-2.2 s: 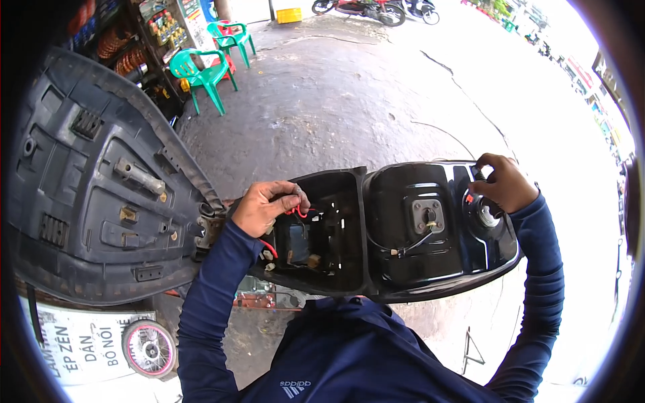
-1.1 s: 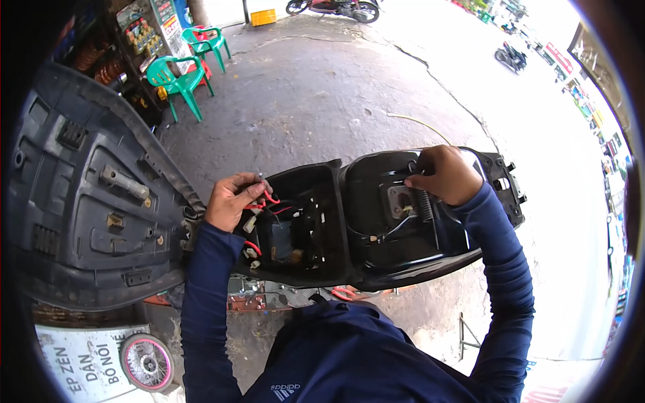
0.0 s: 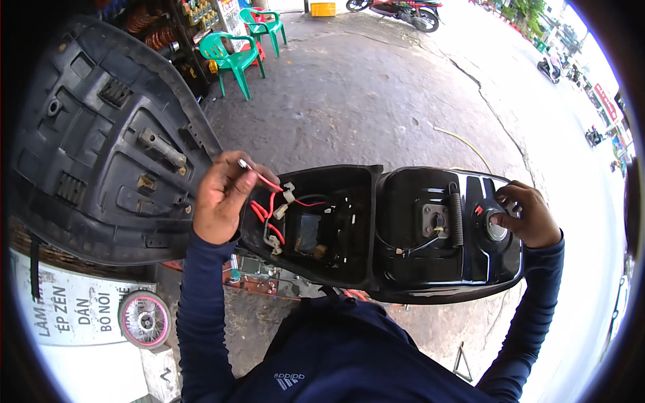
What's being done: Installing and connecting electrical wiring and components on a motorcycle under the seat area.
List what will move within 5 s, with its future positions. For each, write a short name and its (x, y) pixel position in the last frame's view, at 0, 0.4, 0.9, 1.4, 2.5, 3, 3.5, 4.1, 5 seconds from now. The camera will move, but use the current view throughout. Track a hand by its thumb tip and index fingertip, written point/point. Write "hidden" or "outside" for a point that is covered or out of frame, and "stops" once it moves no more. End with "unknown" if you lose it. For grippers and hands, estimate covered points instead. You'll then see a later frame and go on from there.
red cable with black relay: (270, 205) (249, 176) (231, 64) (249, 66) outside outside outside (250, 389) (263, 389)
left hand: (255, 175)/(255, 167) (177, 71)/(185, 64) unknown
right hand: (496, 223)/(499, 198) (392, 216)/(389, 181) (255, 142)/(254, 139) (236, 85)/(230, 95) (112, 379)/(109, 375) (133, 388)/(133, 388) outside (239, 396)/(240, 394) (234, 389)/(234, 387)

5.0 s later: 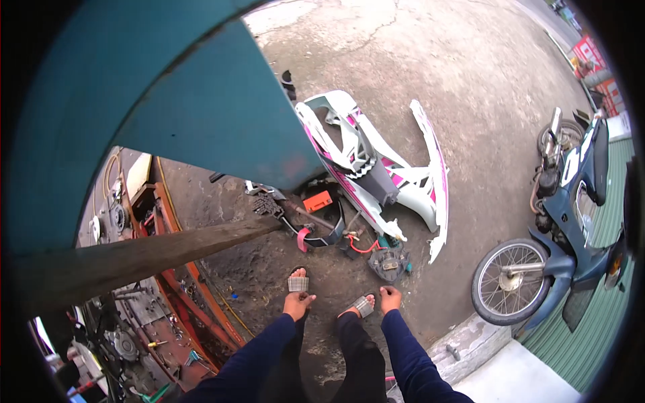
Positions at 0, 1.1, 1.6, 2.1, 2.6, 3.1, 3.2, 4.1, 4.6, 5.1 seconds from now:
white wire connectors with thin leads: (60, 326) (60, 326) (66, 327) (62, 320) (57, 314) stops
left hand: (319, 295)/(315, 298) (88, 340)/(91, 338) (66, 325)/(67, 332) (67, 320)/(63, 320) (82, 324)/(80, 324) (57, 304)/(57, 307) stops
right hand: (386, 288)/(386, 287) (85, 289)/(90, 290) (23, 238)/(23, 240) (27, 236)/(27, 235) unknown

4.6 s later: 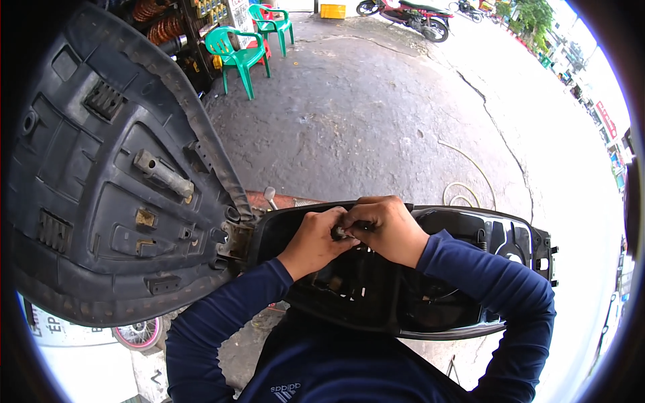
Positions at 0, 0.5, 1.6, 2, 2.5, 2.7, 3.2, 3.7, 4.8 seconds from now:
long metal coil spring: (482, 239) (482, 239) (482, 239) (482, 239) (482, 239) (482, 239) (485, 270) (321, 356) (268, 316)
white wire connectors with thin leads: (341, 232) (343, 231) (349, 220) (348, 226) (351, 228) (341, 225) (304, 233) stops
left hand: (357, 240)/(350, 224) (351, 238)/(350, 221) (343, 229)/(345, 215) (346, 232)/(349, 214) (347, 233)/(353, 208) (341, 233)/(345, 218) (312, 218)/(308, 208) (333, 369)/(329, 335) (287, 309)/(275, 307)
right hand: (354, 233)/(351, 227) (356, 231)/(349, 226) (359, 219)/(356, 215) (353, 223)/(352, 219) (360, 220)/(357, 216) (428, 189)/(425, 183) (490, 238)/(495, 227) (338, 361)/(350, 344) (347, 282)/(338, 271)

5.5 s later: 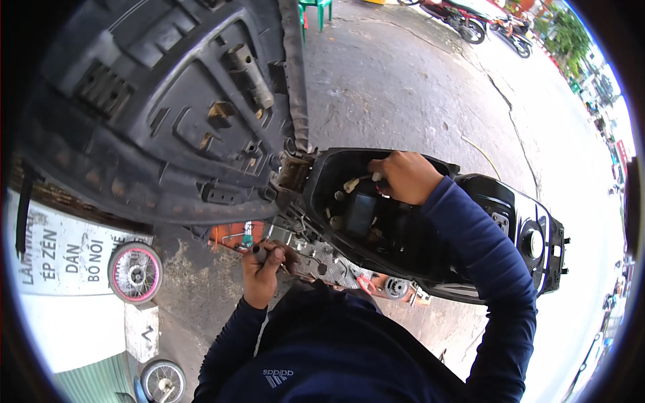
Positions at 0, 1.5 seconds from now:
long metal coil spring: (260, 254) (136, 287)
left hand: (279, 252)/(281, 253) (130, 298)/(132, 295)
right hand: (383, 185)/(375, 167) (141, 269)/(147, 271)

